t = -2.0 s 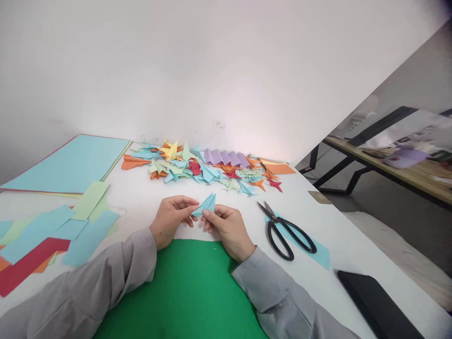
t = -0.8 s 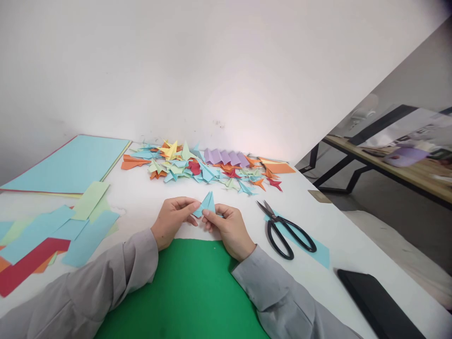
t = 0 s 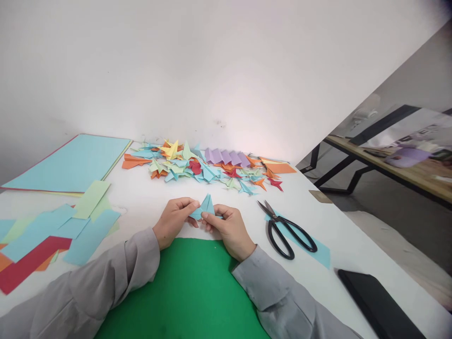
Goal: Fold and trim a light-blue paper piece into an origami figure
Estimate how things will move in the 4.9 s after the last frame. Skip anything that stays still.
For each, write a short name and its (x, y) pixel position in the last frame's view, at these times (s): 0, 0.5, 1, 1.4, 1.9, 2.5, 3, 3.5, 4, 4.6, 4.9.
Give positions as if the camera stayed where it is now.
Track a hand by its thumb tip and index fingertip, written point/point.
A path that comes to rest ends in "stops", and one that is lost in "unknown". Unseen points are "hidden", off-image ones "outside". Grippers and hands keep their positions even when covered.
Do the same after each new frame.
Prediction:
light-blue folded origami paper: (205, 207) (205, 206) (208, 200) (207, 200) (209, 199) (207, 201) (206, 201) (206, 202) (204, 204) stops
right hand: (200, 212)/(204, 220) (202, 209)/(202, 222) (204, 205)/(203, 213) (205, 205)/(201, 210) (205, 203)/(204, 212) (201, 205)/(204, 218) (200, 207)/(204, 221) stops

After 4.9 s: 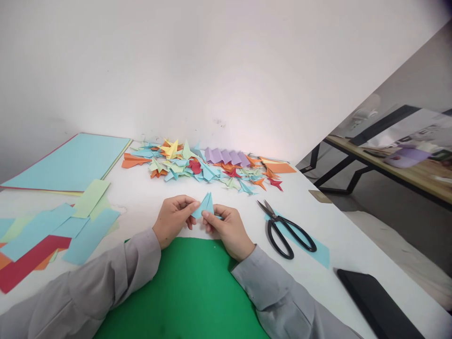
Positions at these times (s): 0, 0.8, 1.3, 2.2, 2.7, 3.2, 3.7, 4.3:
left hand: (204, 204)/(200, 209) (207, 211)/(202, 203) (209, 215)/(203, 206) (206, 207)/(203, 204) (206, 212)/(205, 206) (204, 209)/(203, 209) (208, 211)/(197, 205) (206, 212)/(198, 205)

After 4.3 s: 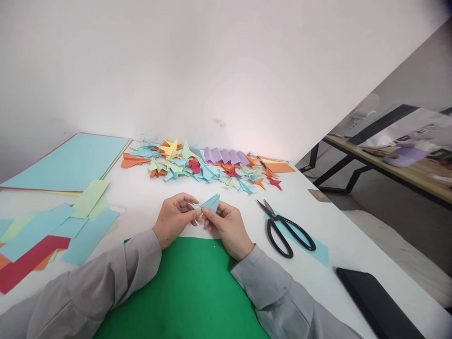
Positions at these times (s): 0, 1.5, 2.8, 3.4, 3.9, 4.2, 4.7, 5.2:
left hand: (206, 212)/(198, 204) (197, 195)/(198, 201) (209, 216)/(200, 205) (210, 212)/(204, 206) (203, 202)/(198, 206) (200, 202)/(196, 207) (208, 209)/(197, 207) (207, 209)/(196, 207)

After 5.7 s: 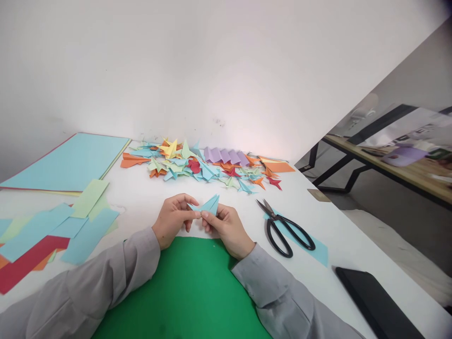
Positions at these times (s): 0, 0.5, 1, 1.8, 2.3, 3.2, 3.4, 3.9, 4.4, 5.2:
light-blue folded origami paper: (208, 205) (209, 205) (204, 209) (202, 201) (202, 202) (202, 202) (201, 200) (206, 201) stops
left hand: (205, 213)/(198, 206) (205, 208)/(201, 210) (209, 210)/(202, 218) (206, 208)/(200, 204) (205, 208)/(196, 204) (203, 213)/(199, 205) (202, 211)/(196, 204) (204, 211)/(200, 204) stops
right hand: (200, 211)/(204, 221) (200, 211)/(206, 222) (192, 219)/(203, 229) (205, 203)/(206, 221) (200, 208)/(202, 216) (199, 209)/(203, 218) (200, 207)/(201, 217) stops

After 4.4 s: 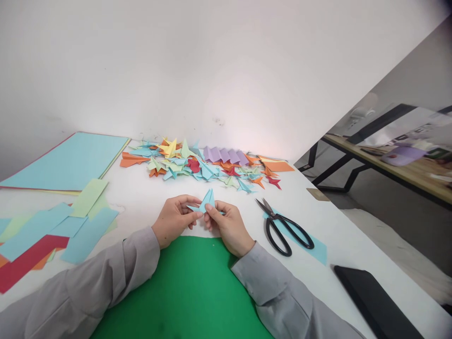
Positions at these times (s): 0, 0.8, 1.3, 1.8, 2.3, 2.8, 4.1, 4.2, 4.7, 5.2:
light-blue folded origami paper: (206, 202) (206, 200) (205, 202) (201, 199) (196, 201) stops
left hand: (205, 214)/(201, 204) (205, 210)/(201, 204) (208, 214)/(200, 205) (202, 207)/(197, 200) (202, 205)/(198, 205) (204, 205)/(197, 210) (196, 191)/(197, 206) stops
right hand: (204, 203)/(205, 217) (201, 204)/(205, 218) (202, 205)/(205, 219) (206, 202)/(207, 212) (199, 209)/(202, 222) (199, 212)/(200, 221) (208, 201)/(206, 215) (207, 202)/(207, 211) (212, 198)/(210, 209) (201, 208)/(205, 208)

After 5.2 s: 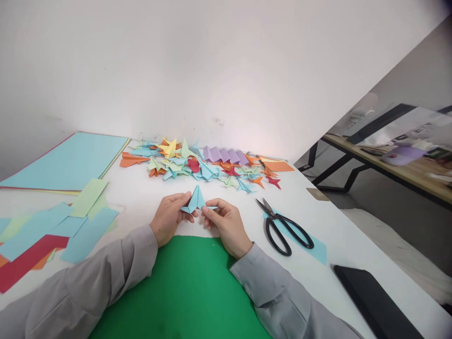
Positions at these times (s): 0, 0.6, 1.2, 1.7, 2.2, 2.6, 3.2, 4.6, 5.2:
light-blue folded origami paper: (196, 201) (199, 203) (199, 199) (199, 203) (201, 206) (200, 209) stops
left hand: (195, 191)/(197, 205) (199, 197)/(198, 199) (201, 207)/(198, 195) (200, 209)/(197, 194) (202, 205)/(197, 196) (204, 213)/(199, 200) (203, 204)/(197, 200) (201, 202)/(198, 202) (196, 195)/(197, 196)
right hand: (201, 207)/(204, 207) (209, 199)/(206, 209) (207, 201)/(206, 209) (203, 206)/(206, 205) (200, 206)/(206, 217) (202, 204)/(204, 220) (201, 207)/(205, 219) (198, 209)/(201, 221) (196, 210)/(199, 222)

